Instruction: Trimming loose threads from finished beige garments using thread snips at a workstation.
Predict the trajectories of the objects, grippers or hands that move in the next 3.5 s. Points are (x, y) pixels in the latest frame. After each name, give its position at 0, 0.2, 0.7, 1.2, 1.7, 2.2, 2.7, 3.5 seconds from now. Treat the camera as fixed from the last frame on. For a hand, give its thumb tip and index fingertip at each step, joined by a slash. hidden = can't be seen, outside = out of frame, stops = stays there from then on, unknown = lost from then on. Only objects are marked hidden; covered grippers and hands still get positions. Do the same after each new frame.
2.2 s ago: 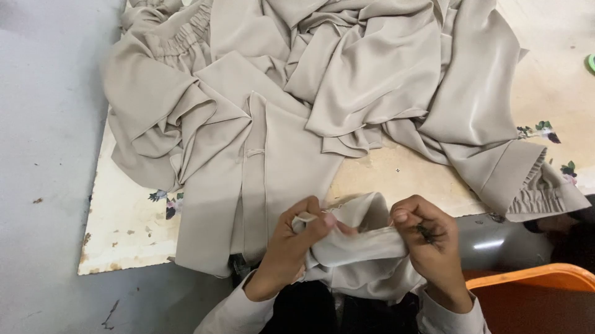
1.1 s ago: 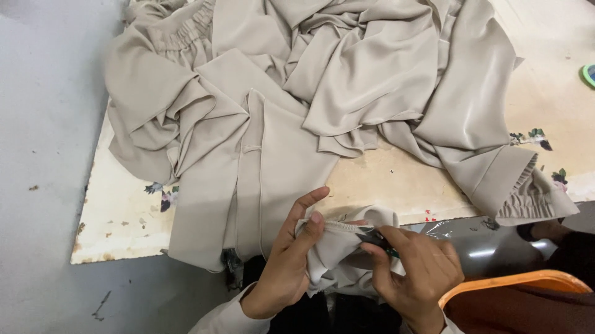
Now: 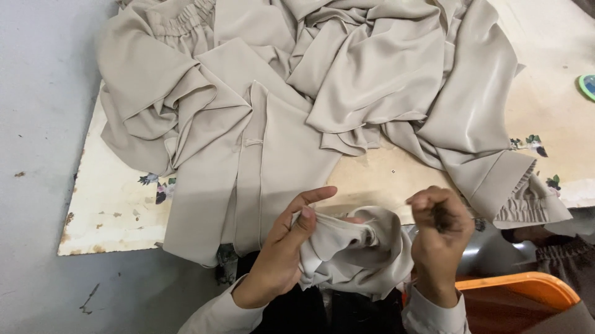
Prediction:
teal and black thread snips: (441, 218) (407, 234) (410, 241) (389, 274) (394, 236) (385, 230) (389, 240) (397, 258)
beige trousers: (353, 250) (351, 250) (365, 253) (355, 251) (345, 244) (341, 244) (348, 247) (351, 246)
left hand: (309, 205)/(336, 190) (311, 200)/(336, 191) (360, 242)/(322, 225) (345, 217)/(320, 227) (329, 210)/(306, 216) (329, 211)/(306, 221) (340, 223)/(313, 229) (340, 219)/(320, 227)
right hand: (415, 199)/(418, 205) (380, 250)/(385, 206) (384, 227)/(386, 245) (366, 243)/(372, 232) (377, 237)/(385, 228) (372, 225)/(387, 221) (371, 245)/(384, 225) (381, 261)/(402, 243)

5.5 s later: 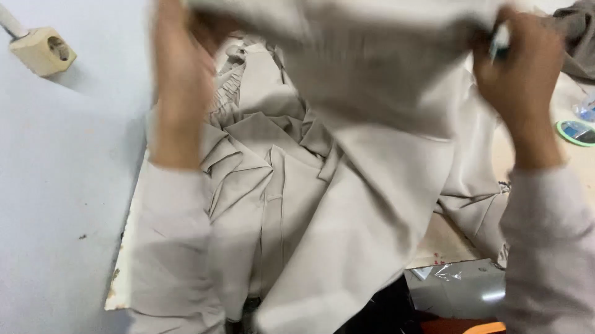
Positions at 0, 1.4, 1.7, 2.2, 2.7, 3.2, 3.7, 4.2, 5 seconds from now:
teal and black thread snips: (498, 45) (360, 211) (365, 216) (349, 203) (346, 201) (345, 205) (376, 198) (420, 174) (419, 227)
beige trousers: (377, 148) (354, 177) (353, 179) (355, 177) (351, 176) (352, 176) (364, 181) (371, 187) (376, 185)
right hand: (486, 39)/(496, 42) (337, 194)/(337, 192) (342, 212)/(351, 199) (339, 203)/(344, 193) (336, 200)/(341, 191) (330, 206)/(345, 187) (350, 194)/(349, 189) (392, 167)/(392, 173) (394, 215)/(401, 206)

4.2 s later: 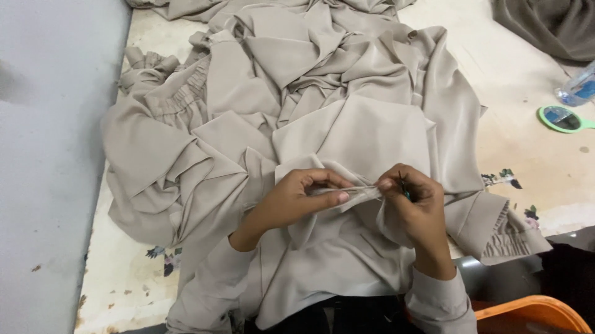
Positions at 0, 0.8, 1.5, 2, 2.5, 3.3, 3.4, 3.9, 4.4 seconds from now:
teal and black thread snips: (405, 187) (405, 249) (403, 240) (398, 237) (389, 234) (433, 249) (433, 261) (374, 226) (420, 239)
left hand: (348, 203)/(353, 191) (367, 212)/(358, 223) (363, 220)/(359, 214) (364, 220)/(362, 217) (365, 223)/(365, 223) (353, 206)/(356, 208) (352, 204)/(356, 206) (353, 206)/(359, 208) (349, 202)/(354, 206)
right hand: (375, 180)/(376, 186) (379, 235)/(386, 226) (388, 235)/(397, 231) (386, 234)/(397, 230) (380, 236)/(394, 224) (407, 230)/(407, 236) (412, 248)/(413, 239) (374, 227)/(380, 215) (378, 235)/(406, 217)

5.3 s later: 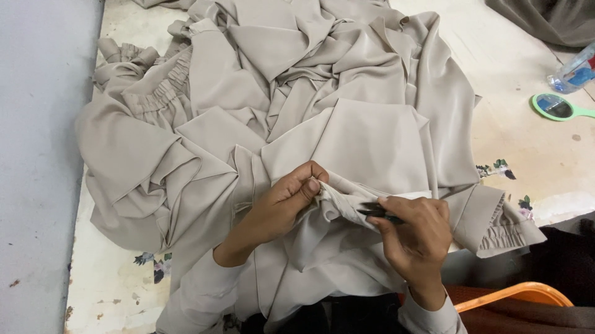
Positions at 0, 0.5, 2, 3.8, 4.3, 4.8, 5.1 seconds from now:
teal and black thread snips: (379, 212) (372, 214) (405, 212) (431, 172) hidden hidden hidden
left hand: (320, 179)/(324, 194) (321, 178)/(325, 194) (338, 189)/(315, 190) (306, 199)/(313, 178) (231, 133)/(213, 112) (316, 170)/(319, 149) (316, 172)/(317, 161)
right hand: (373, 212)/(383, 204) (371, 214)/(376, 207) (381, 215)/(397, 193) (425, 180)/(432, 161) unknown

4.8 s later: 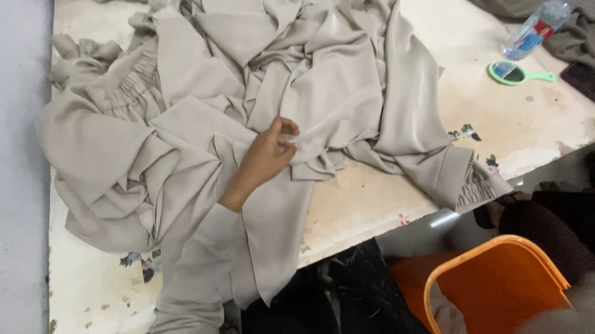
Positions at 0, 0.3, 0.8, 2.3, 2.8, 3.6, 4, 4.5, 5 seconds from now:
teal and black thread snips: hidden hidden (292, 239) hidden hidden (403, 69) (351, 165) (404, 120) (467, 67)
beige long-sleeved dress: (344, 93) (344, 93) (335, 122) (401, 156) (344, 139) (268, 117) (283, 117) (295, 124) (304, 113)
left hand: (293, 150)/(295, 128) (294, 149)/(294, 139) (298, 125)/(271, 94) (362, 108)/(379, 99) unknown

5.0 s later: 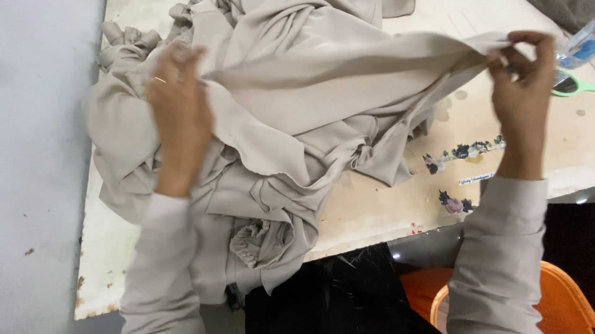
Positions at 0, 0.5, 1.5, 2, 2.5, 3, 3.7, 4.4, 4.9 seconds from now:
teal and black thread snips: (513, 67) (478, 145) (461, 195) (444, 197) (395, 143) (385, 134) (466, 150) (414, 160) (360, 172)
beige long-sleeved dress: (325, 107) (337, 101) (338, 116) (351, 112) (351, 102) (349, 101) (344, 108) (339, 96) (343, 97)
left hand: (195, 87)/(200, 49) (205, 151)/(231, 138) (219, 115)/(223, 102) (260, 101)/(255, 101) (279, 114)/(252, 116) (276, 119)/(248, 123) (283, 156)/(264, 155) (323, 170)/(300, 151) (332, 181)/(304, 161)
right hand: (488, 55)/(512, 39) (461, 143)/(466, 137) (446, 206)/(454, 180) (438, 203)/(440, 178) (366, 133)/(366, 105) (359, 137)/(361, 143) (422, 143)/(431, 144) (393, 160)/(413, 141) (355, 171)/(364, 162)

